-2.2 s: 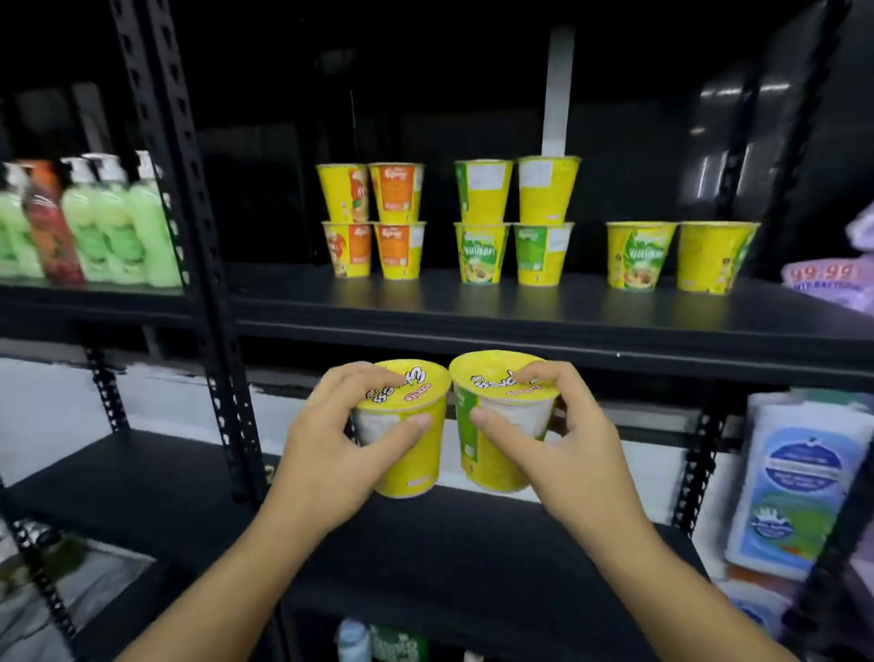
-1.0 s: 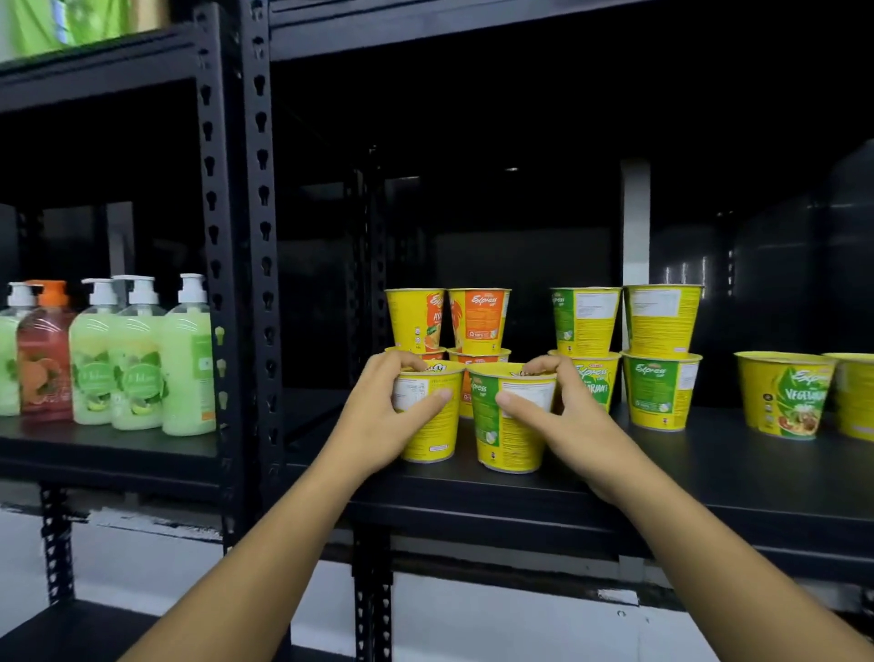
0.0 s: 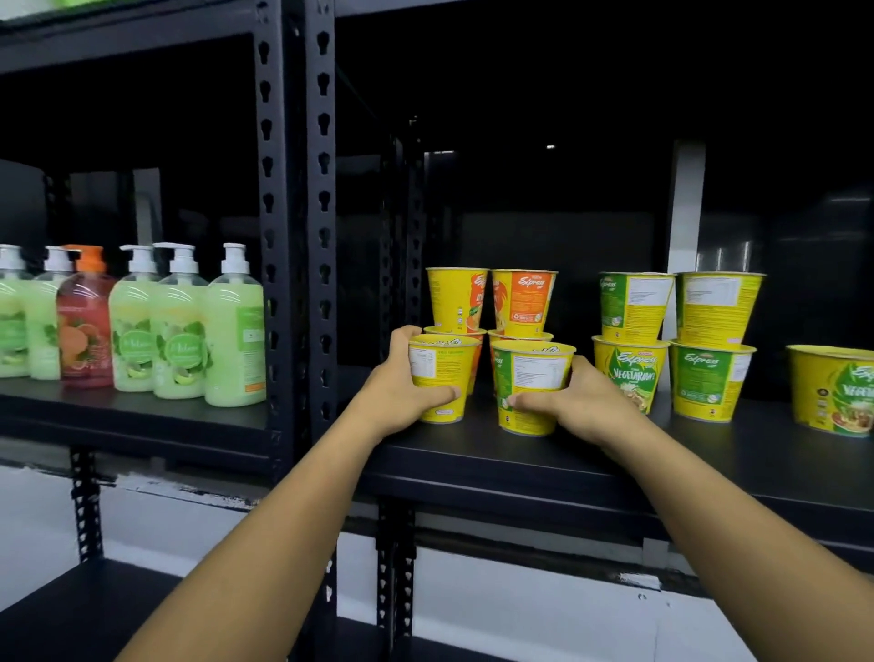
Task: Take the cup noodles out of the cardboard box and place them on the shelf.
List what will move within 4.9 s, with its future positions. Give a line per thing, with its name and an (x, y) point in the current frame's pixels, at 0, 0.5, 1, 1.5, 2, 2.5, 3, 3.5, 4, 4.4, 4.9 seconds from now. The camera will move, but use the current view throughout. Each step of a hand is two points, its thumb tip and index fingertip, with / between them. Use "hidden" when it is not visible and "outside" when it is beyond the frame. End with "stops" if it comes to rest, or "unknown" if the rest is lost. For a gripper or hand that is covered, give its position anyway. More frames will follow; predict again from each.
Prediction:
left hand: (457, 392)/(422, 332) (448, 393)/(401, 321) (450, 389)/(423, 356) (447, 399)/(422, 358) (446, 398)/(421, 357) (447, 396)/(423, 355) (445, 383)/(415, 350) (464, 402)/(444, 417) (496, 492)/(493, 462) outside outside
right hand: (503, 401)/(542, 368) (510, 411)/(535, 366) (509, 404)/(532, 382) (513, 402)/(536, 380) (513, 403)/(535, 379) (511, 403)/(535, 378) (508, 406)/(534, 390) (525, 417)/(546, 439) (581, 537)/(557, 473) outside outside

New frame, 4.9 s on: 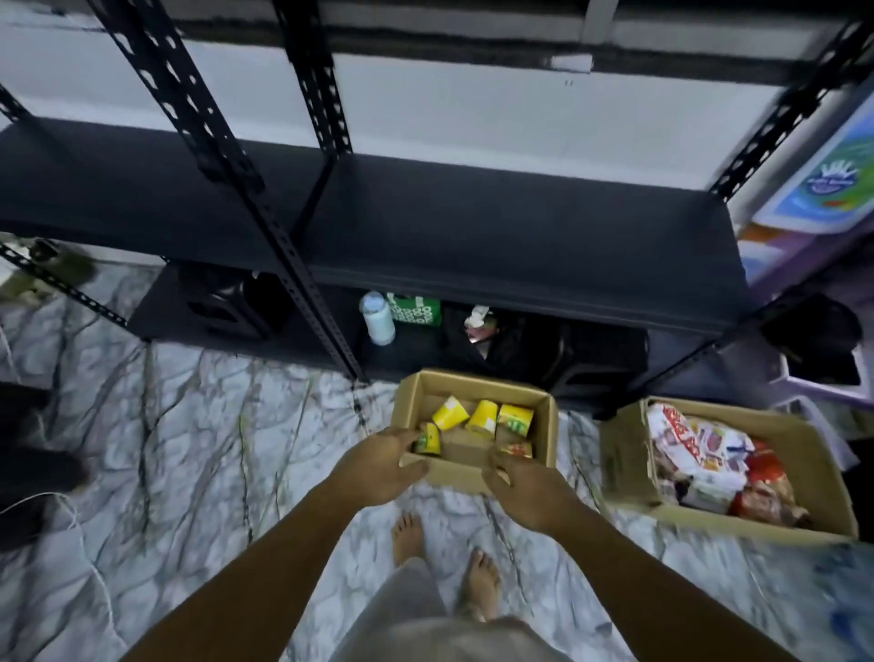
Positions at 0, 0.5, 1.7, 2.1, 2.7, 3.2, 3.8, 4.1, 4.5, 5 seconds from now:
yellow and green noodle cup: (429, 438) (429, 438) (443, 447) (441, 447) (442, 448) (443, 444) (442, 426) (449, 398) (452, 336) (501, 48)
yellow and green noodle cup: (482, 418) (482, 418) (475, 426) (477, 436) (475, 435) (473, 438) (479, 427) (495, 400) (547, 356) (730, 94)
left hand: (429, 460)/(420, 434) (432, 454)/(425, 433) (440, 435)/(444, 430) (431, 444)/(434, 428) (451, 453)/(450, 430) (451, 462)/(450, 434) (452, 447)/(443, 402) (461, 426)/(445, 366) (478, 372)/(433, 273) (577, 51)/outside
right hand: (486, 470)/(487, 462) (491, 462)/(499, 444) (489, 424)/(489, 415) (488, 440)/(488, 426) (473, 460)/(475, 436) (472, 461)/(466, 428) (466, 448)/(481, 412) (483, 425)/(507, 380) (520, 387)/(604, 298) (768, 67)/outside

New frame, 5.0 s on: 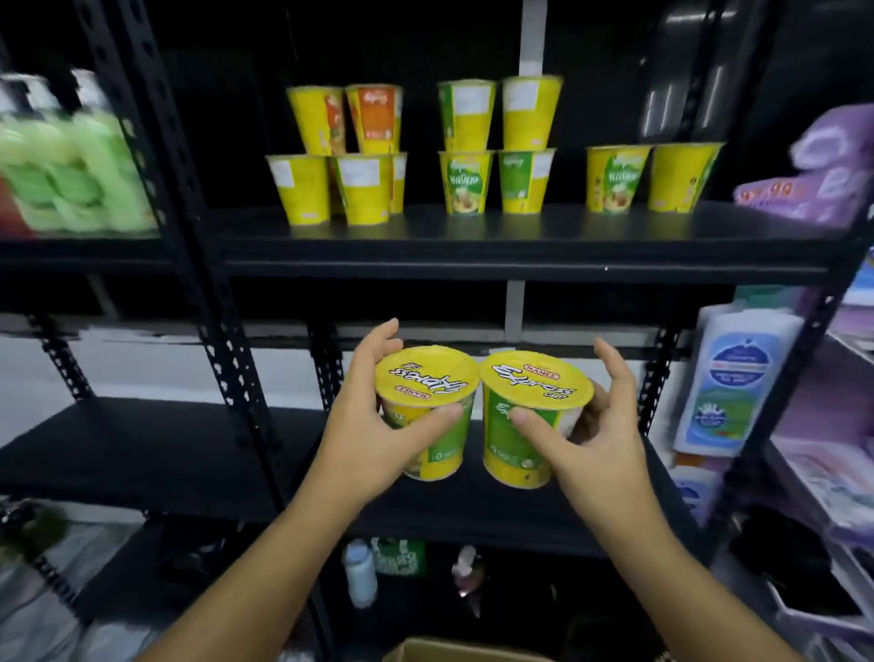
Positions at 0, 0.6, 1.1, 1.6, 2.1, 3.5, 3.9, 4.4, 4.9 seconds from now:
yellow and green noodle cup: (427, 412) (429, 241) (446, 184) (457, 195) (457, 196) (462, 191) stops
yellow and green noodle cup: (530, 418) (533, 230) (527, 176) (535, 184) (537, 190) (528, 187) stops
left hand: (455, 415)/(399, 323) (461, 194)/(395, 131) (465, 130)/(418, 94) (472, 171)/(424, 141) (463, 203)/(449, 164) (464, 204)/(446, 185) (464, 202)/(446, 191) (465, 200)/(443, 194) (455, 186)/(439, 194)
right hand: (517, 424)/(593, 336) (528, 205)/(584, 137) (512, 138)/(564, 91) (522, 174)/(543, 156) (534, 219)/(539, 184) (518, 200)/(540, 195) (523, 195)/(541, 199) (521, 195)/(544, 208) (520, 197)/(547, 207)

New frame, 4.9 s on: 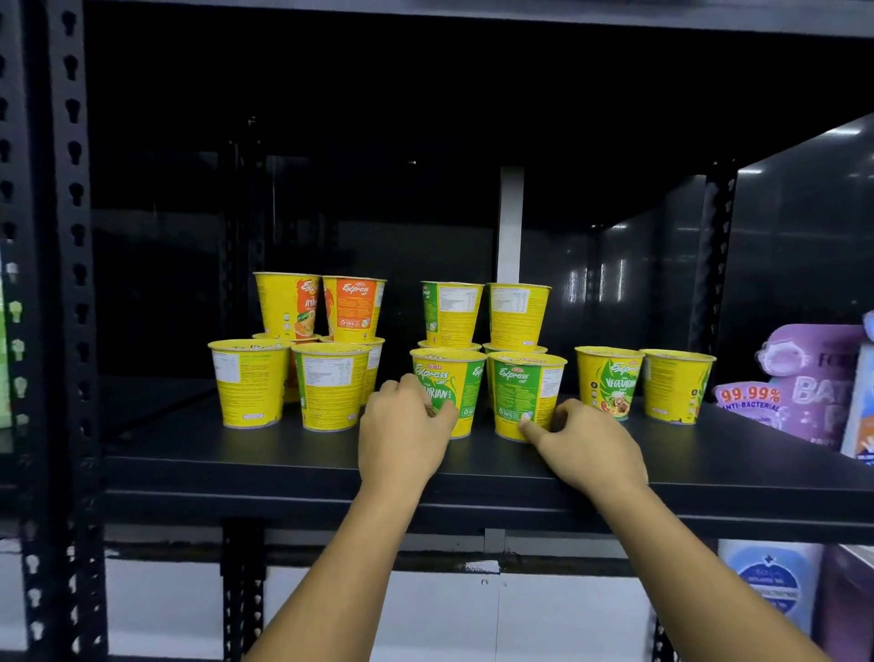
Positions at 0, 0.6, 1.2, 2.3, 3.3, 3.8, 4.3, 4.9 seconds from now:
left hand: (446, 399)/(426, 407) (510, 451)/(496, 446) (523, 563)/(518, 524) outside outside outside outside outside
right hand: (523, 415)/(554, 425) (542, 450)/(545, 469) (603, 610)/(581, 528) outside outside outside outside outside

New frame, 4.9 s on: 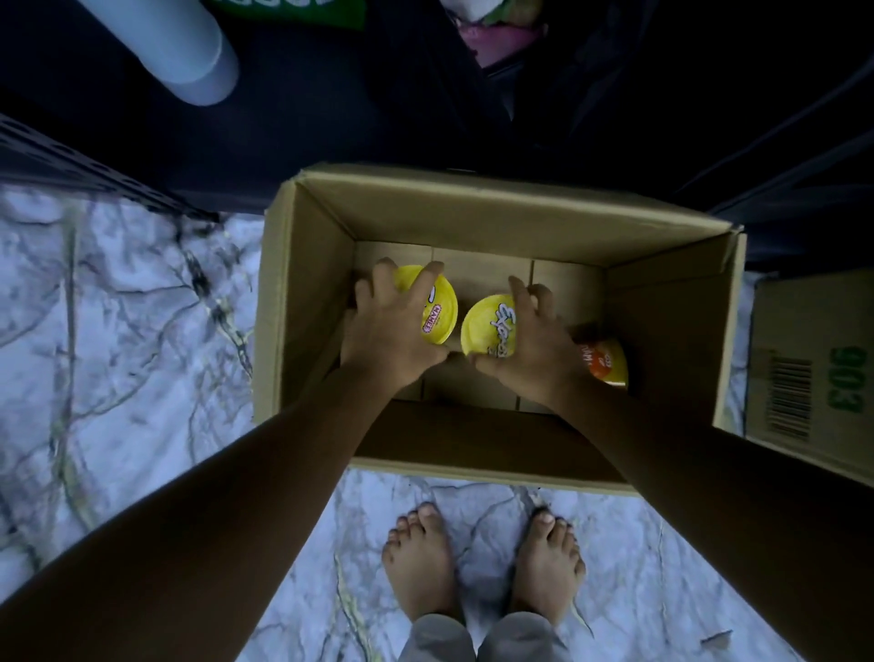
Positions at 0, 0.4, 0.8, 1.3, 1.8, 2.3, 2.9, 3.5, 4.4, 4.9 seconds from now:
yellow vegetarian noodle cup: (422, 306) (403, 311) (404, 319) (492, 493) hidden hidden hidden hidden hidden hidden
yellow vegetarian noodle cup: (496, 329) (498, 338) (502, 340) (758, 528) hidden hidden hidden hidden hidden hidden
left hand: (446, 354)/(433, 264) (428, 358)/(420, 280) (433, 361)/(419, 285) (581, 578)/(512, 334) unknown
right hand: (470, 360)/(509, 276) (477, 383)/(474, 300) (475, 382)/(487, 297) (680, 658)/(764, 454) unknown

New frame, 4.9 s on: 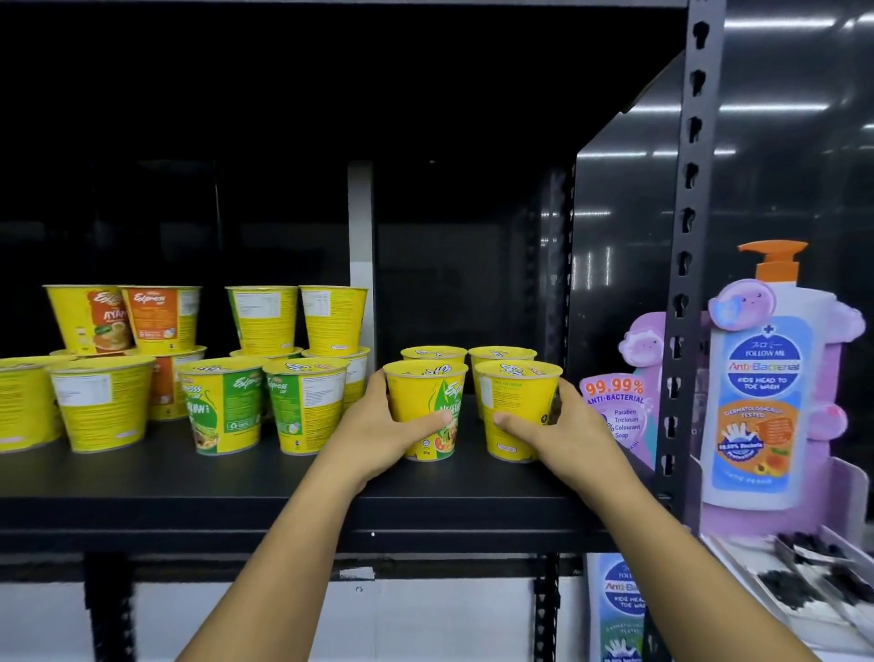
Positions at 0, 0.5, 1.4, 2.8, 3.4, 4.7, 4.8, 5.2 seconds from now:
left hand: (455, 417)/(409, 373) (443, 427)/(416, 379) (441, 424)/(406, 374) (431, 426)/(401, 439) (419, 489)/(412, 479) outside outside outside
right hand: (497, 415)/(529, 381) (502, 431)/(531, 382) (496, 432)/(525, 390) (477, 464)/(478, 441) (465, 485)/(459, 474) outside outside outside

